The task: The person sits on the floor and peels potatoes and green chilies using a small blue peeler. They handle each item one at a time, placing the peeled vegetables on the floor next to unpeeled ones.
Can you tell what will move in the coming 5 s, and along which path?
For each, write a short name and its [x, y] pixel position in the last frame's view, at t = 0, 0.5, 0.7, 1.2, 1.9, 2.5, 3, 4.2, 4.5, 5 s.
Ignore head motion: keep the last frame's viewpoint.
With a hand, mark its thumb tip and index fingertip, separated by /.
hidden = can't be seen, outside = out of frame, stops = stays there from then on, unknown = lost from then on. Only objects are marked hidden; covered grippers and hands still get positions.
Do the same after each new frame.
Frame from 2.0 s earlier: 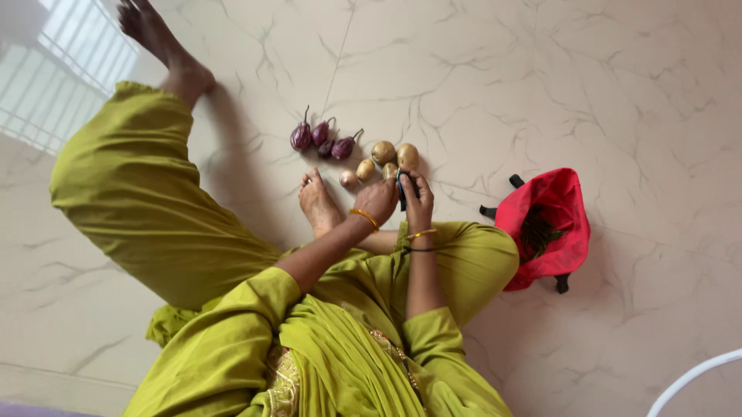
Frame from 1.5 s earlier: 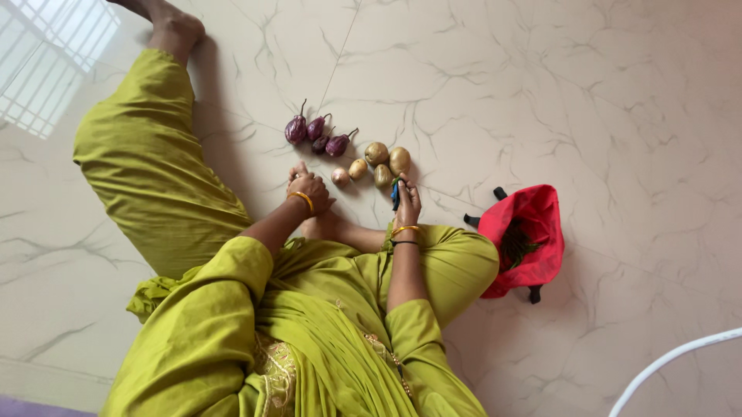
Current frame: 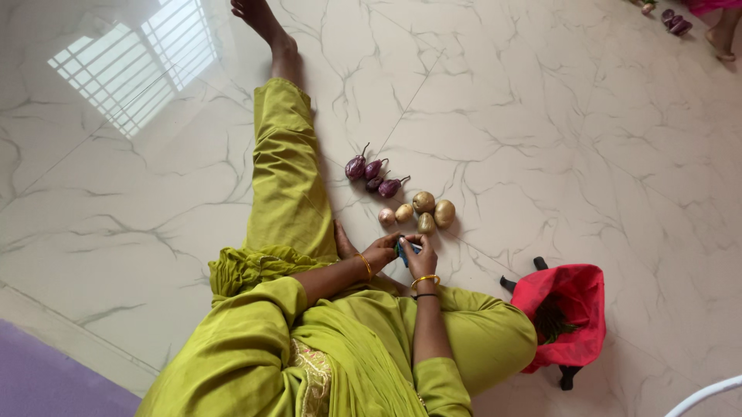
green chili: hidden hidden [393, 237] hidden hidden hidden hidden [387, 223] [398, 232] [450, 244]
left hand: [400, 252]/[407, 228] [406, 251]/[413, 236] [396, 238]/[401, 226] [400, 243]/[408, 232] [397, 245]/[405, 230] [399, 244]/[407, 240] [394, 238]/[401, 236] [382, 231]/[385, 226] [387, 242]/[392, 234] [388, 262]/[390, 263]
right hand: [402, 240]/[408, 238] [409, 242]/[413, 231] [408, 242]/[412, 230] [400, 246]/[404, 235] [403, 240]/[405, 231] [406, 240]/[409, 231] [398, 241]/[400, 233] [411, 237]/[403, 231] [392, 236]/[388, 242] [461, 251]/[472, 257]

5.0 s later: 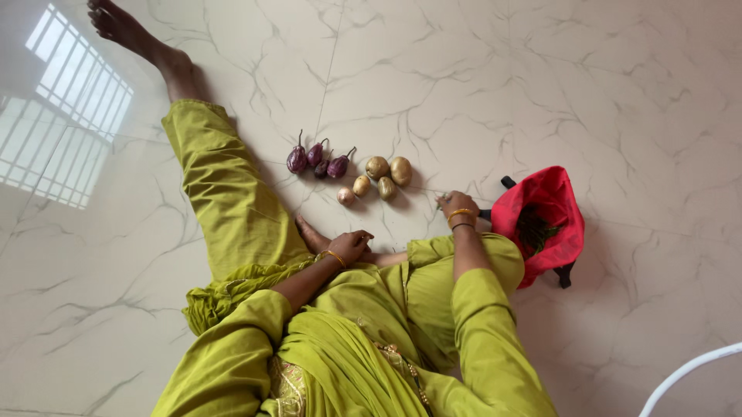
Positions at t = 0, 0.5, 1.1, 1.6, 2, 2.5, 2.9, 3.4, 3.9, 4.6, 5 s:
small blue peeler: hidden hidden hidden hidden hidden [372, 243] [405, 225] [392, 224] [391, 226] [388, 224] [382, 228]
green chili: [412, 206] [470, 201] stops
green chili: hidden hidden hidden hidden [539, 195] [357, 221] [366, 216] [379, 218] [378, 219] hidden hidden
left hand: [368, 236]/[371, 235] [366, 241]/[369, 239] [366, 241]/[367, 240] [363, 242]/[365, 240] [370, 233]/[373, 231] [351, 210]/[361, 209] [374, 212]/[372, 202] [382, 212]/[387, 210] [383, 219]/[381, 204] [391, 228]/[394, 219] [390, 232]/[393, 222]
right hand: [435, 197]/[447, 199] [464, 168]/[472, 173] [523, 233]/[546, 220] [522, 234]/[534, 215] [528, 210]/[534, 204] [365, 238]/[362, 226] [402, 217]/[405, 207] [389, 230]/[400, 219] [393, 229]/[399, 220] [385, 233]/[388, 218] [383, 235]/[385, 224]

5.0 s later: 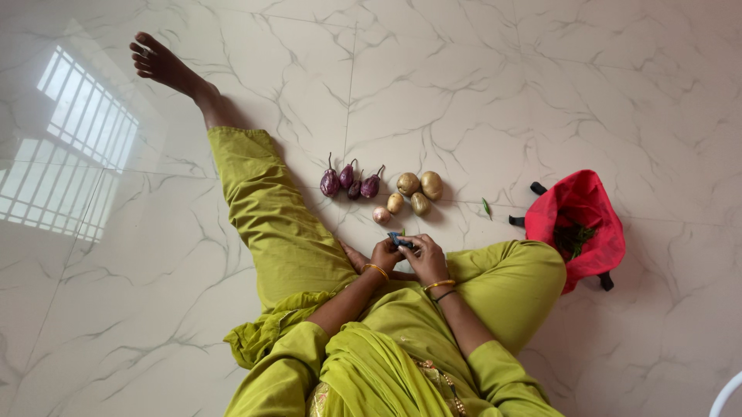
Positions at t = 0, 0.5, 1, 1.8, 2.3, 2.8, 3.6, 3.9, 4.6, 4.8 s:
small blue peeler: [400, 241] [407, 236] [407, 238] [413, 238] [410, 235] [406, 241] [414, 235] [405, 242] [416, 234] [422, 221]
left hand: [410, 244]/[412, 234] [406, 240]/[408, 224] [402, 235]/[405, 223] [408, 244]/[409, 228] [404, 238]/[406, 223] [400, 239]/[402, 222] [406, 241]/[409, 231] [396, 233]/[405, 231] [405, 239]/[411, 233] [396, 232]/[405, 225]
right hand: [402, 247]/[403, 236] [401, 240]/[404, 226] [403, 242]/[404, 227] [411, 240]/[411, 226] [409, 239]/[410, 227] [402, 244]/[408, 237] [410, 238]/[415, 233] [400, 246]/[407, 239] [413, 236]/[419, 230] [419, 226]/[425, 219]

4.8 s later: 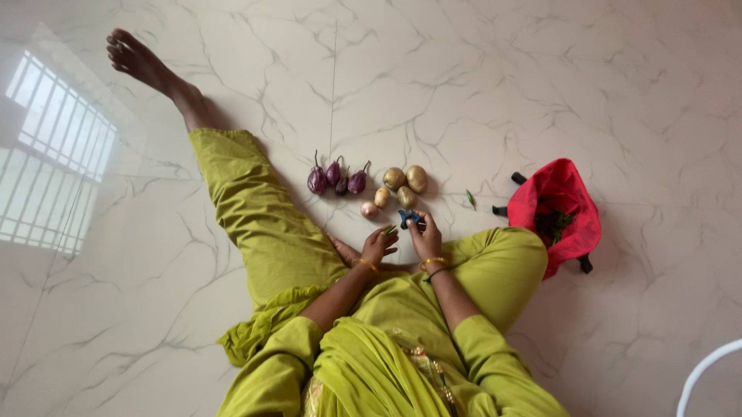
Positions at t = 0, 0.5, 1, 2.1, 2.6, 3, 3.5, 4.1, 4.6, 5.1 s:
small blue peeler: [410, 218] [397, 228] [400, 228] [392, 234] [467, 196] [501, 188] hidden hidden [568, 228] [395, 240]
green chili: [390, 231] [386, 233] hidden [392, 228] [440, 208] [478, 192] stops
green chili: hidden hidden hidden hidden hidden hidden hidden hidden [563, 200] [381, 231]
left hand: [385, 229]/[394, 222] [385, 226]/[394, 225] [388, 228]/[396, 228] [388, 235]/[384, 216] [394, 250]/[396, 237] [391, 249]/[396, 244] [388, 248]/[393, 245] [388, 249]/[394, 246] [390, 249]/[396, 246] [378, 223]/[386, 224]
right hand: [407, 223]/[413, 215] [394, 236]/[394, 223] [394, 234]/[397, 224] [385, 228]/[387, 225] [458, 197]/[468, 187] [498, 186]/[501, 175] [547, 226]/[553, 207] [536, 232]/[544, 221] [559, 207]/[559, 215] [387, 241]/[389, 238]

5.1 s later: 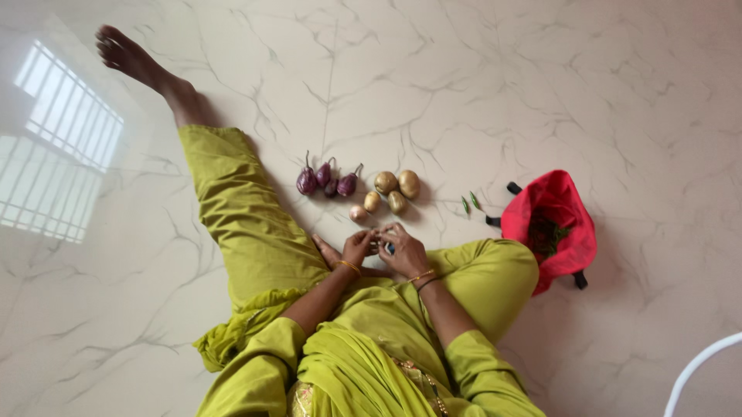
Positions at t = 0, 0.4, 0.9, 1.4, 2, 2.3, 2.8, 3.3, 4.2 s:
small blue peeler: [388, 247] [401, 240] [401, 231] [384, 232] [390, 232] [390, 233] [387, 235] [384, 238] [375, 241]
left hand: [373, 228]/[381, 230] [377, 231]/[384, 234] [378, 235]/[380, 229] [384, 232]/[388, 237] [387, 236]/[391, 241] [385, 241]/[390, 233] stops
right hand: [380, 247]/[383, 244] [403, 236]/[392, 222] [393, 235]/[395, 220] [380, 237]/[383, 224] [390, 234]/[386, 221] [390, 235]/[389, 222] [387, 237]/[388, 228] [383, 243]/[384, 230] [377, 245]/[377, 235]

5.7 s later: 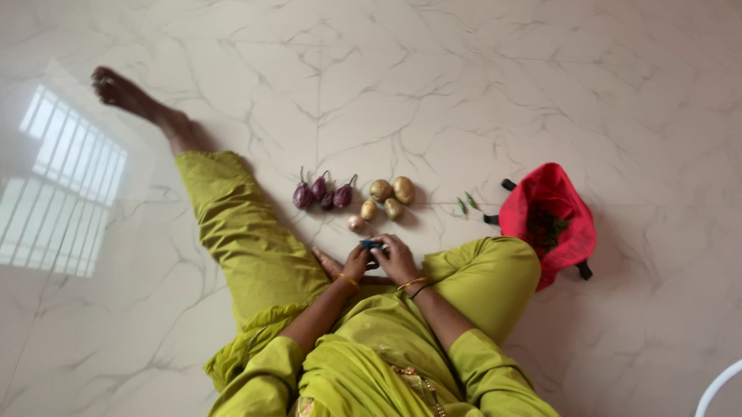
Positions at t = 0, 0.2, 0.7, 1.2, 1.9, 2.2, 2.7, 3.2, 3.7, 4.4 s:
small blue peeler: [372, 244] [388, 235] [391, 233] [388, 237] [370, 249] [384, 240] [383, 241] [385, 238] [390, 233] [418, 220]
left hand: [373, 241]/[380, 237] [388, 247]/[392, 239] [385, 246]/[389, 237] [388, 250]/[390, 239] [363, 235]/[369, 227] [382, 246]/[386, 241] [384, 253]/[388, 243] [382, 248]/[386, 236] [382, 248]/[387, 235] [387, 256]/[376, 235]
right hand: [374, 248]/[376, 239] [385, 238]/[389, 229] [387, 237]/[391, 229] [388, 237]/[389, 229] [371, 256]/[372, 244] [384, 243]/[385, 232] [382, 242]/[383, 231] [384, 239]/[386, 229] [390, 234]/[392, 225] [408, 220]/[418, 223]

